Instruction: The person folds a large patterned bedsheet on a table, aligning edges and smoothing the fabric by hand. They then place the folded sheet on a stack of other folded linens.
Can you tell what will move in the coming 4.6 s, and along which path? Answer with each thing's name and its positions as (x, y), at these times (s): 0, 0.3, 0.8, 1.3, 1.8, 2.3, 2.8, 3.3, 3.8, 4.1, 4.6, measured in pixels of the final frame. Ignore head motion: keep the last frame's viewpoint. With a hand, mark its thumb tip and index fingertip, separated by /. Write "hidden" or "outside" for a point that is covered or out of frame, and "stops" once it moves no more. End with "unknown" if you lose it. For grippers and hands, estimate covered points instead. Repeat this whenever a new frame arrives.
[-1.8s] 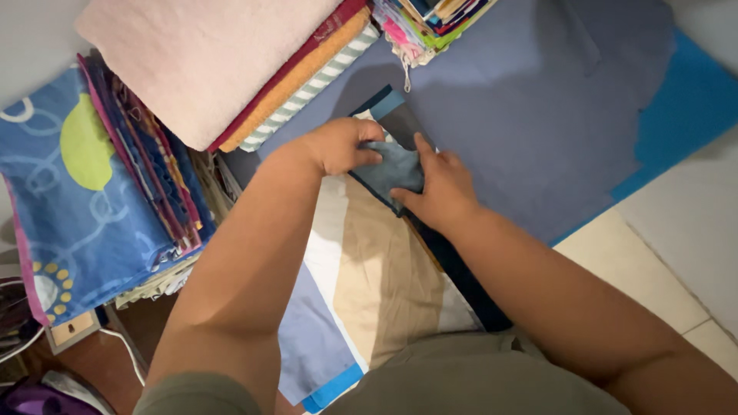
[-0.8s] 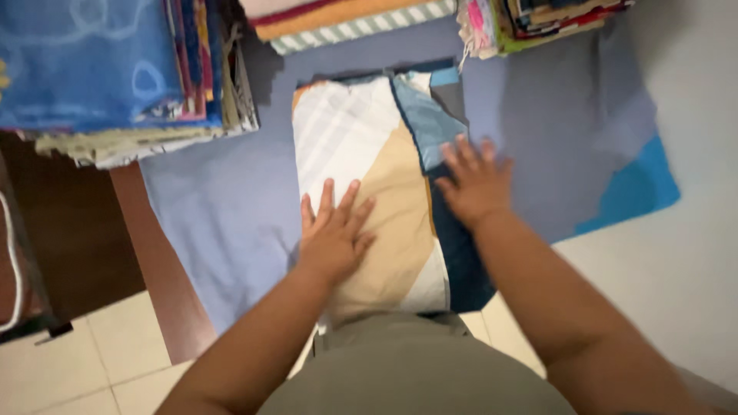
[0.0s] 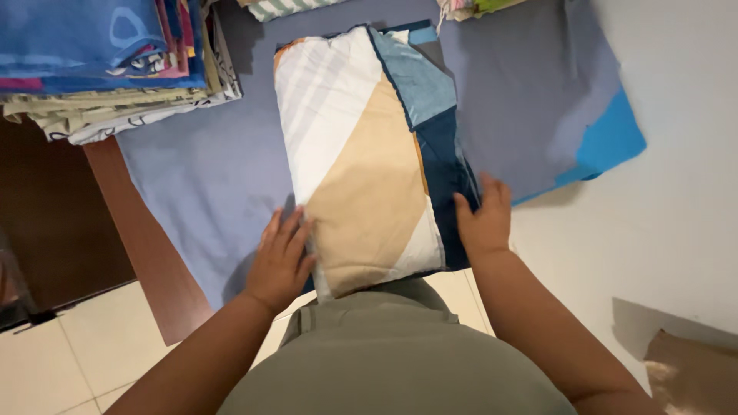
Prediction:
patterned white, beige and navy bedsheet: (371, 167) (372, 163) (378, 173) (389, 171) (380, 167) (374, 155) (368, 161) (376, 165) stops
left hand: (315, 256)/(311, 219) (377, 192)/(386, 171) (435, 145)/(454, 140) (443, 138)/(446, 135) (454, 126)/(445, 125) (434, 176)/(449, 154) (444, 147)/(459, 139) (451, 135)/(453, 131) (418, 142)/(426, 105) (403, 190)/(404, 153) (300, 270)/(318, 235)
right hand: (460, 195)/(484, 178) (465, 185)/(472, 186) (481, 190)/(477, 192) (463, 228)/(490, 199) (465, 217)/(462, 225) (463, 212)/(469, 214) (450, 197)/(465, 172) (454, 179)/(463, 180) (462, 173)/(473, 146) (407, 188)/(411, 151) (480, 189)/(461, 168)

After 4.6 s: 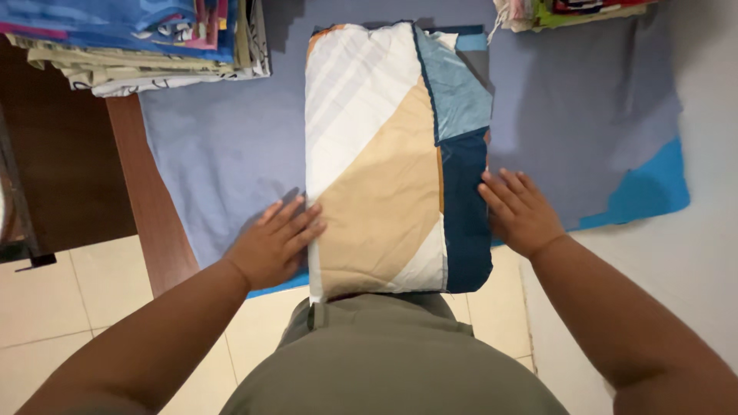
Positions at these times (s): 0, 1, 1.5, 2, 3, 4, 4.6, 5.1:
patterned white, beige and navy bedsheet: (398, 161) (401, 157) (395, 116) (393, 186) (397, 193) (427, 172) (401, 102) (388, 75)
left hand: (298, 253)/(323, 223) (324, 197)/(327, 172) (320, 184)/(312, 155) (315, 256)/(334, 236) (379, 168)/(400, 151) (371, 184)/(387, 169) (335, 138)/(328, 132) (317, 98)/(311, 100)
right hand: (495, 212)/(481, 187) (471, 195)/(446, 170) (464, 150)/(458, 138) (470, 239)/(453, 218) (453, 263)/(426, 252) (510, 147)/(497, 133) (466, 46)/(483, 57) (479, 40)/(485, 38)

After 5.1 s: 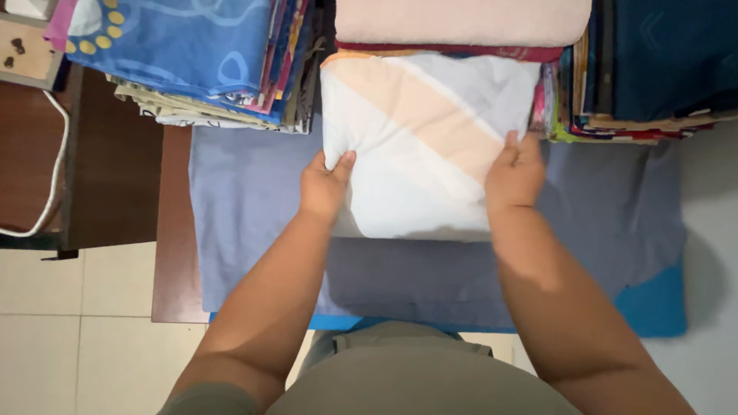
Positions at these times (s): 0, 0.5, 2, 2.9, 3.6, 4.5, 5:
patterned white, beige and navy bedsheet: (421, 148) (420, 161) (411, 147) (426, 157) (415, 151) (407, 166) (426, 160)
left hand: (354, 155)/(346, 152) (358, 151)/(345, 152) (410, 122)/(388, 84) (406, 187)/(410, 155) (406, 179)/(403, 145) (351, 184)/(344, 194) (385, 189)/(379, 142)
right hand: (507, 138)/(512, 136) (499, 147)/(503, 153) (427, 117)/(440, 87) (411, 189)/(415, 155) (445, 177)/(457, 145) (464, 192)/(496, 171) (480, 202)/(535, 168)

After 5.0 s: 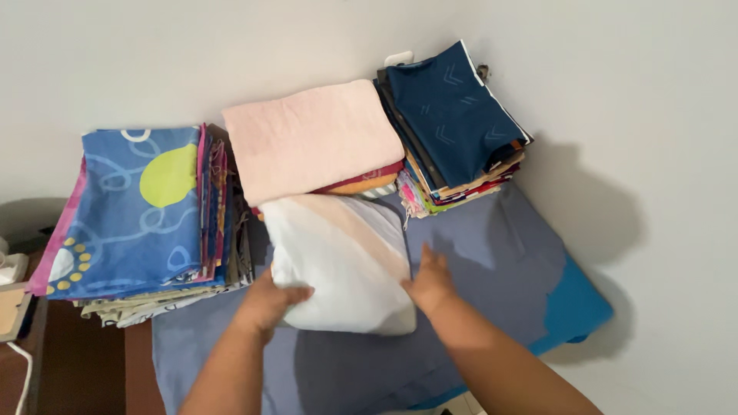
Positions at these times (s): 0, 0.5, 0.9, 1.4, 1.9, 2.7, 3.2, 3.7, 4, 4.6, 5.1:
patterned white, beige and navy bedsheet: (343, 265) (360, 318) (349, 246) (346, 288) (350, 288) (351, 282) (350, 290) (351, 289) (352, 282) (357, 284) (352, 278)
left hand: (312, 293)/(301, 264) (304, 305)/(352, 279) (303, 306)/(322, 270) (335, 385)/(324, 339) (317, 372)/(331, 344) (364, 319)/(341, 281) (364, 319)/(346, 281) (364, 316)/(346, 281) (363, 324)/(345, 291) (359, 359)/(336, 319) (344, 284)/(342, 258)
right hand: (401, 283)/(426, 243) (373, 304)/(343, 262) (393, 286)/(357, 267) (364, 336)/(360, 327) (315, 293)/(325, 289) (332, 282)/(329, 252) (368, 231)/(368, 211) (330, 260)/(323, 239) (336, 294)/(326, 269) (333, 319)/(321, 294) (343, 320)/(343, 291)

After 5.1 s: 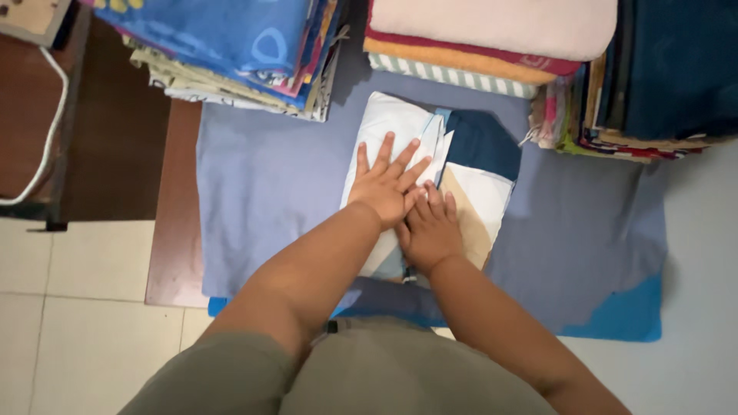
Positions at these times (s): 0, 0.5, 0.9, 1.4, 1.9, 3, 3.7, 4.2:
patterned white, beige and navy bedsheet: (430, 188) (422, 188) (421, 185) (413, 189) (414, 202) (512, 196) (425, 219) (443, 246)
left hand: (421, 193)/(431, 160) (424, 179)/(427, 141) (423, 170)/(426, 133) (375, 298)/(381, 218) (329, 235)/(328, 215) (321, 232)/(320, 205) (327, 241)/(318, 231) (355, 252)/(360, 247)
right hand: (398, 226)/(409, 194) (431, 197)/(438, 167) (435, 188)/(436, 158) (442, 201)/(492, 183) (463, 231)/(454, 229) (605, 271)/(590, 219) (508, 248)/(544, 230) (359, 302)/(379, 254)

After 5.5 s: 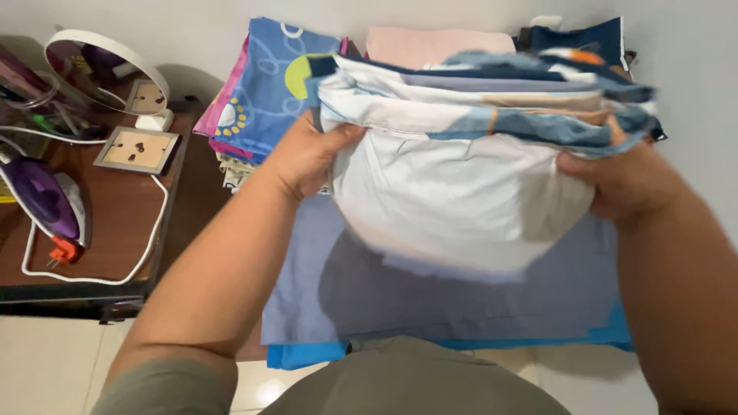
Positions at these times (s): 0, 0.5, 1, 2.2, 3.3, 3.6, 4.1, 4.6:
patterned white, beige and navy bedsheet: (473, 161) (411, 253) (415, 269) (412, 215) (408, 249) (408, 263) (410, 262) (414, 255)
left hand: (364, 126)/(370, 102) (354, 328)/(375, 321) (343, 295)/(350, 285) (442, 193)/(419, 180) (344, 249)/(349, 248) (362, 294)/(345, 272) (360, 298)/(358, 294) (365, 304)/(359, 289)
right hand: (554, 159)/(538, 101) (479, 326)/(458, 311) (503, 308)/(493, 290) (397, 258)/(392, 227) (503, 253)/(459, 264) (464, 285)/(445, 292) (463, 295)/(454, 290) (458, 292)/(456, 286)

